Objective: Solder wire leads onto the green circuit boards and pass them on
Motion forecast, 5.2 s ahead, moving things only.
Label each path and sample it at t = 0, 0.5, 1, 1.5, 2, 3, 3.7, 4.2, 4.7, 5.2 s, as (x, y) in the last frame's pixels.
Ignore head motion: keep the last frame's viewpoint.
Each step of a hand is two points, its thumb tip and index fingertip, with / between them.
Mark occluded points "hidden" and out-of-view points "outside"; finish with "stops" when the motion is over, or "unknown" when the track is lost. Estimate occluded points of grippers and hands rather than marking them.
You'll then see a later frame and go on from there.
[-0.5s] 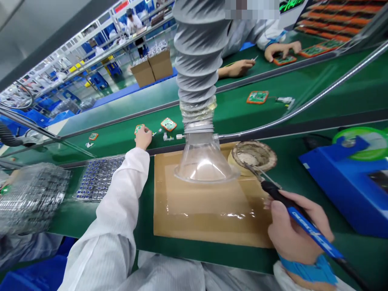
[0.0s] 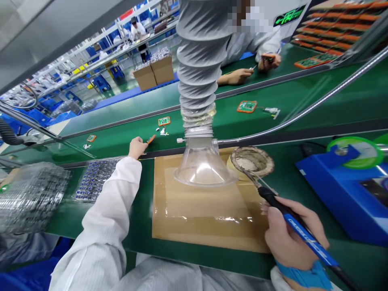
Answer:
blue and black soldering iron: hidden (254, 231) (202, 221) (202, 215) (205, 209) (223, 218) (241, 223) (247, 236) (246, 237) (244, 238)
green circuit board with orange rim: (150, 140) (187, 202) (184, 206) (184, 201) (189, 197) (199, 204) (203, 203) (202, 201) stops
small blue component with leads: hidden hidden hidden hidden (108, 163) hidden (183, 197) stops
left hand: (145, 146)/(143, 146) (183, 199)/(183, 203) (108, 169)/(110, 164) (108, 167)/(111, 166) (104, 155)/(101, 158) (202, 215)/(197, 215) (190, 197)/(189, 203) stops

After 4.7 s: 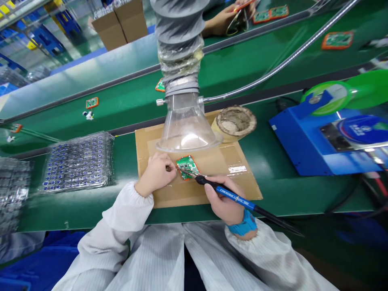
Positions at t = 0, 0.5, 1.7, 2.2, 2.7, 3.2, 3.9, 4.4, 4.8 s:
blue and black soldering iron: (227, 192) (225, 194) (267, 180) (257, 182) (259, 184) (230, 186) (198, 188) (200, 187) (202, 186)
green circuit board with orange rim: (187, 167) (188, 167) (187, 168) (132, 86) (116, 96) (93, 110) stops
green circuit board with orange rim: (161, 85) (161, 85) (161, 85) (161, 85) (133, 109) (186, 164) (184, 168) (182, 172) (183, 172)
left hand: (173, 169)/(172, 175) (173, 169)/(173, 175) (168, 170)/(166, 172) (145, 102)/(145, 100) (135, 118)/(134, 121) (162, 174)/(169, 167) (61, 195)/(67, 190) stops
right hand: (206, 184)/(206, 182) (204, 184)/(205, 183) (243, 166)/(251, 157) (234, 169)/(240, 163) (236, 173)/(243, 166) unknown

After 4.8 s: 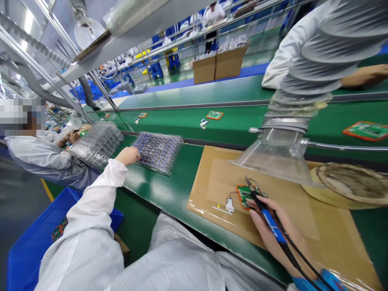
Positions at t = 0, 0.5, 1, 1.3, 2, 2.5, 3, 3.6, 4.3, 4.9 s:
blue and black soldering iron: (270, 221) (270, 220) (274, 222) (273, 221) (288, 235) (295, 231) (317, 237) (319, 243) stops
green circuit board with orange rim: (249, 196) (249, 197) (251, 198) (251, 196) (269, 195) (273, 194) (269, 194) (261, 192) (261, 189) (262, 187)
small blue component with leads: hidden hidden hidden (175, 169) hidden hidden (229, 189) stops
left hand: (136, 158)/(138, 161) (136, 158)/(138, 162) (139, 157)/(139, 159) (174, 162)/(169, 165) (259, 208)/(241, 211) (258, 211)/(245, 212) (238, 193)/(237, 197) (236, 192)/(233, 196) stops
right hand: (250, 210)/(255, 196) (252, 210)/(256, 197) (252, 211)/(257, 197) (253, 210)/(257, 197) (253, 211)/(264, 204) (260, 208)/(268, 202) (280, 209)/(285, 204) (280, 219)/(282, 216) stops

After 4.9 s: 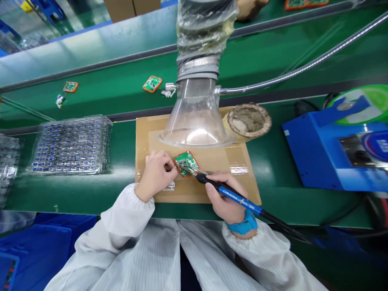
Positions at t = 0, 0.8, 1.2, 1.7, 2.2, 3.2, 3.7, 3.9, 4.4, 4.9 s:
blue and black soldering iron: (230, 194) (237, 197) (278, 188) (270, 177) (272, 180) (218, 191) (205, 190) (205, 189) (204, 186) (210, 202)
green circuit board with orange rim: (186, 163) (187, 164) (189, 166) (158, 123) (113, 88) (86, 83) stops
green circuit board with orange rim: (152, 84) (152, 84) (152, 84) (152, 84) (152, 84) (188, 175) (182, 177) (181, 178) (183, 176) (189, 173)
small blue component with leads: hidden hidden hidden hidden hidden hidden hidden hidden (36, 169) (75, 170)
left hand: (173, 169)/(172, 173) (173, 169)/(172, 173) (171, 172)/(171, 173) (152, 117)/(145, 121) (123, 101)/(121, 103) (178, 174)/(178, 174) (51, 167)/(62, 165) (52, 173)/(58, 170) (45, 167)/(47, 168) (178, 190)/(169, 186)
right hand: (205, 183)/(206, 181) (211, 185)/(212, 181) (250, 174)/(257, 167) (248, 162)/(259, 151) (250, 164)/(258, 155) (198, 183)/(201, 168) (189, 184)/(190, 169) (189, 183)/(190, 168) (190, 183)/(192, 166) (187, 192)/(192, 178)

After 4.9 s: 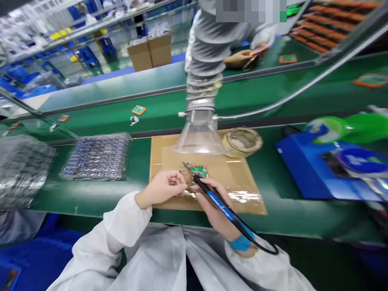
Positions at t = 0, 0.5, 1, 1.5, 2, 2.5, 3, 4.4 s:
blue and black soldering iron: (217, 201) (222, 196) (223, 193) (228, 191) (239, 202) (235, 201) (235, 204) (273, 189)
green circuit board with orange rim: (199, 173) (214, 170) (211, 168) (208, 167) (204, 168) (203, 167) (204, 168) (204, 171)
small blue component with leads: (104, 171) (141, 174) (186, 178) (183, 172) stops
left hand: (190, 190)/(182, 187) (201, 194)/(193, 192) (196, 180)/(195, 185) (189, 173)/(188, 177) (188, 173)/(186, 177) stops
right hand: (197, 193)/(201, 181) (200, 186)/(206, 179) (201, 182)/(206, 176) (210, 180)/(213, 173) (219, 191)/(219, 188) (215, 190)/(216, 189) (214, 191)/(217, 189) (254, 175)/(261, 170)

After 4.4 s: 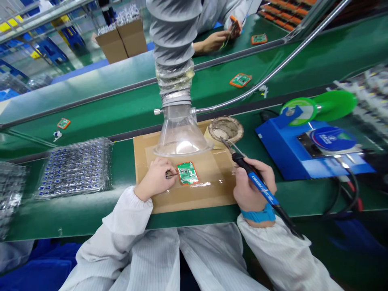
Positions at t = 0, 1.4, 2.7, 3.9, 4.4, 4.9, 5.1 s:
blue and black soldering iron: (256, 179) (244, 186) hidden (221, 189) (225, 193) (230, 195) (227, 192)
green circuit board with orange rim: (187, 173) (67, 134) stops
green circuit board with orange rim: (241, 80) (241, 80) (241, 80) (241, 80) (202, 103) (166, 125) (152, 133)
left hand: (174, 176)/(174, 178) (146, 157)/(146, 150) (117, 185)/(120, 182) (86, 149)/(84, 154) unknown
right hand: (237, 168)/(243, 160) (225, 178)/(228, 172) unknown

